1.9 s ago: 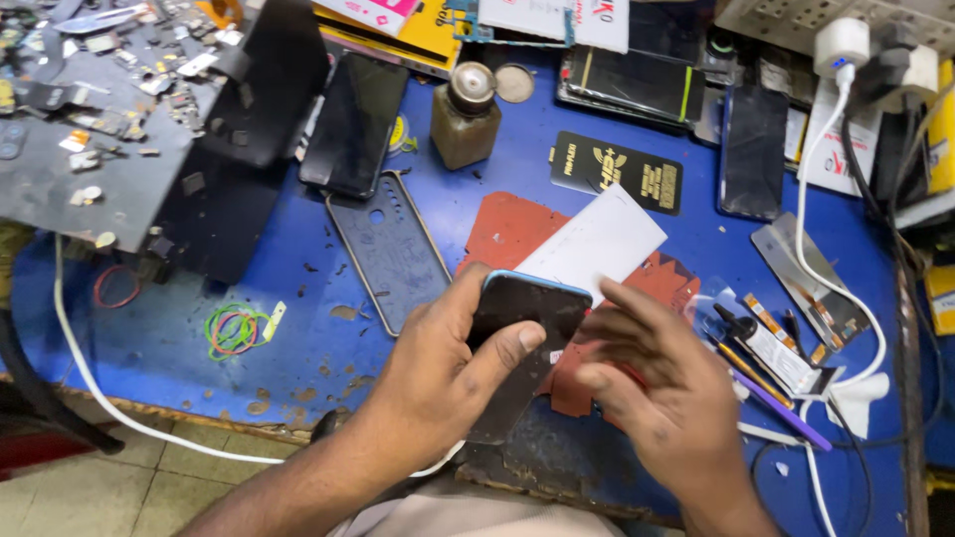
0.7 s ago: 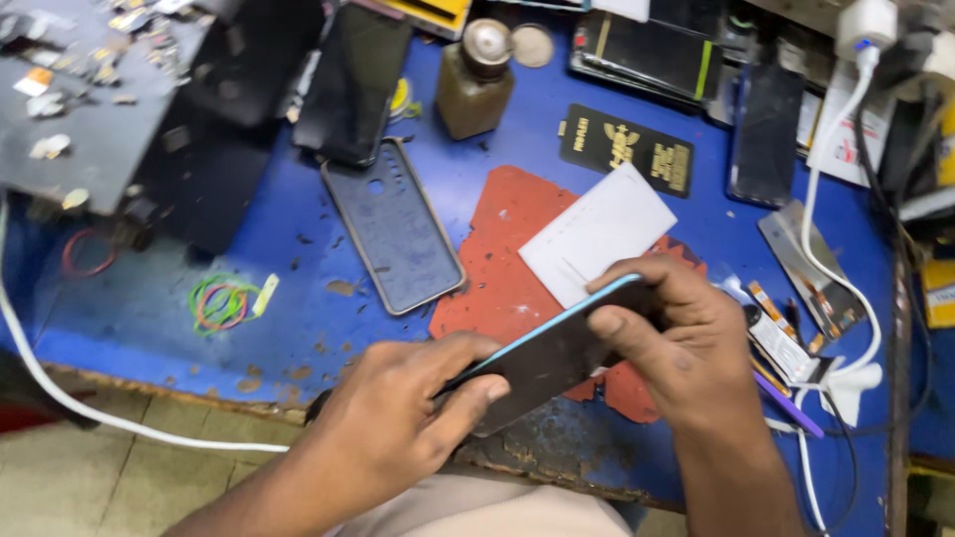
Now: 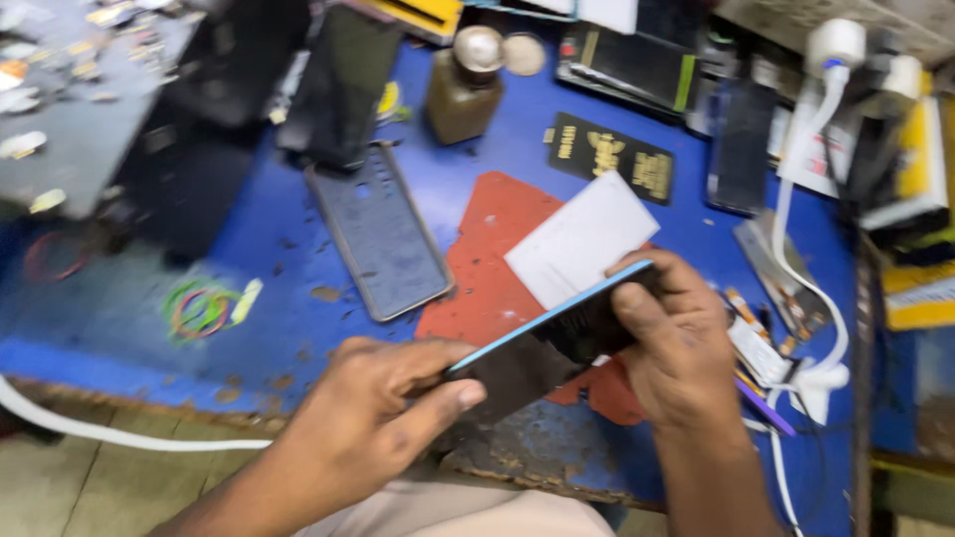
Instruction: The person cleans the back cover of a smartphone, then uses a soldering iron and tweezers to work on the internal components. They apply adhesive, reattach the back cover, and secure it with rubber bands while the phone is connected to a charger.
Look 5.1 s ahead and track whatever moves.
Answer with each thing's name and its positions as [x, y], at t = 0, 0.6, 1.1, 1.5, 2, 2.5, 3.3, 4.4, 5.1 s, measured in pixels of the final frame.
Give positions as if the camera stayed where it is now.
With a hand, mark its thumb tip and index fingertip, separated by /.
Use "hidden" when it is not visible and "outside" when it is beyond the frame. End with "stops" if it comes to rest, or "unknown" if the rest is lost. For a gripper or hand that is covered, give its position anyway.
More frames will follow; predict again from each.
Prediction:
black smartphone with light blue edge: [549, 343] [507, 363] [509, 371] [504, 374] [468, 370] [434, 358] [433, 360] [425, 362] [480, 364]
left hand: [470, 390]/[477, 374] [468, 410]/[471, 372] [494, 411]/[485, 392] [518, 416]/[508, 396] [488, 378]/[496, 374] [452, 356]/[465, 346] [449, 359]/[464, 344] [436, 368]/[454, 342] [487, 377]/[508, 357]
right hand: [628, 293]/[623, 272] [563, 340]/[552, 310] [545, 357]/[530, 332] [528, 374]/[515, 350] [756, 214]/[757, 172] outside outside outside unknown

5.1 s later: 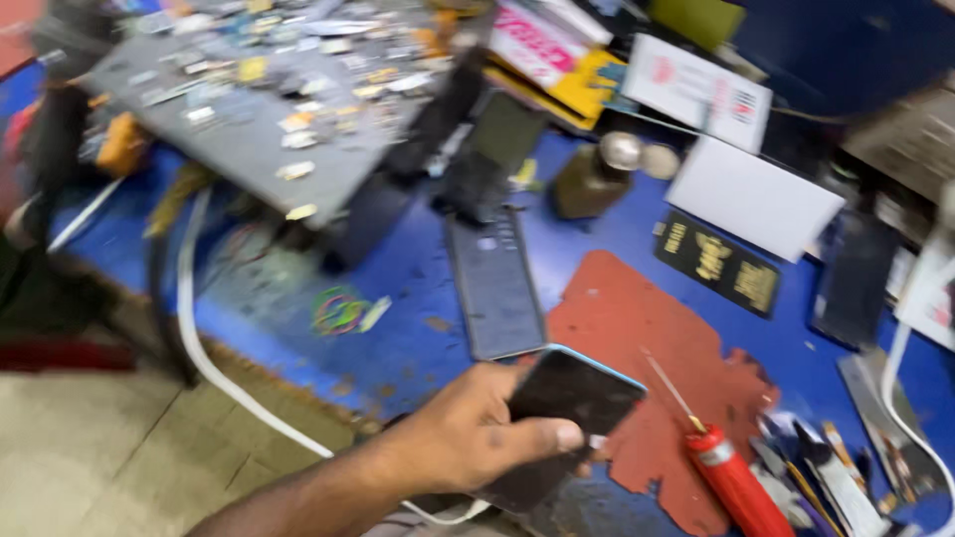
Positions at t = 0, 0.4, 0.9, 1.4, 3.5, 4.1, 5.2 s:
black smartphone with light blue edge: [560, 425] [188, 461] [164, 441] [378, 401] [477, 260] [540, 360] [524, 401]
white phone charging cable: [246, 400] [158, 310] [179, 287] [178, 357] [305, 345] [257, 386] [275, 385]
bunch of coloured rubber bands: [339, 310] [339, 310] [373, 346] [616, 356] [616, 376] stops
green rubber band: hidden hidden hidden hidden [504, 317] [568, 362] [552, 402]
left hand: [566, 439]/[586, 427] [229, 476]/[271, 415] [184, 448]/[220, 390] [394, 418]/[427, 382] [428, 207]/[472, 192] [560, 375]/[578, 270] [549, 413]/[564, 316]

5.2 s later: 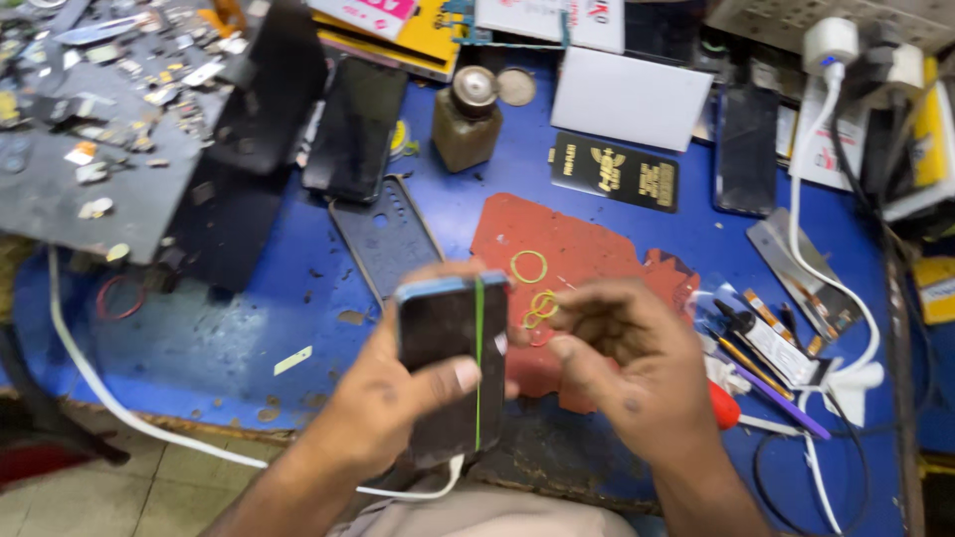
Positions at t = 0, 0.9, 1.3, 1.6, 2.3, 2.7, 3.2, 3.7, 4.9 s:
black smartphone with light blue edge: [452, 365] [400, 307] [362, 470] [343, 485] [436, 392] [463, 390] [482, 398] [367, 305] [480, 402]
white phone charging cable: [172, 437] [200, 412] [184, 378] [211, 367] [285, 297] [311, 266] [331, 243] [179, 90] [326, 231]
green rubber band: [479, 358] [421, 295] [366, 475] [386, 451] [424, 406] [446, 380] [466, 391] [361, 344] [466, 400]
yellow-green rubber band: [528, 267] [528, 267] [528, 267] [528, 267] [524, 263] [534, 340] [509, 396] [495, 318] [525, 387]
left hand: [476, 370]/[471, 270] [404, 293]/[349, 199] [222, 471]/[279, 396] [372, 496]/[377, 418] [450, 376]/[475, 336] [486, 390]/[510, 358] [498, 402]/[482, 381] [297, 238]/[311, 228] [492, 412]/[502, 345]
right hand: [558, 356]/[565, 315] [524, 394]/[526, 356] [435, 440]/[403, 409] [367, 459]/[311, 424] [532, 274]/[536, 265] [554, 349]/[573, 338] [506, 427]/[521, 307] [611, 423]/[625, 431] [540, 396]/[517, 350]

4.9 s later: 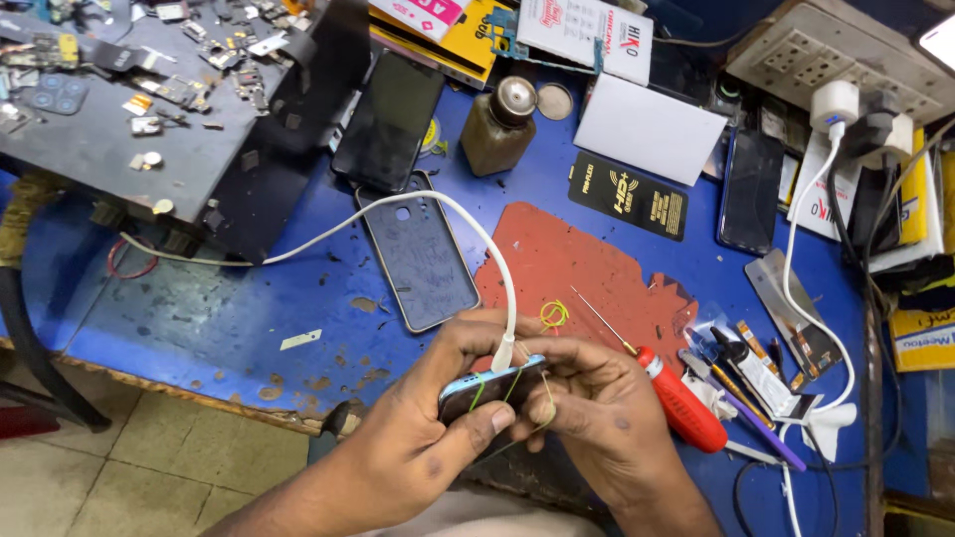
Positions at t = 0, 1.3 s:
black smartphone with light blue edge: [489, 400] [423, 397]
green rubber band: [476, 397] [412, 400]
yellow-green rubber band: [530, 391] [451, 393]
left hand: [500, 411]/[516, 347] [449, 376]/[452, 318]
right hand: [543, 401]/[522, 355] [543, 356]/[545, 344]

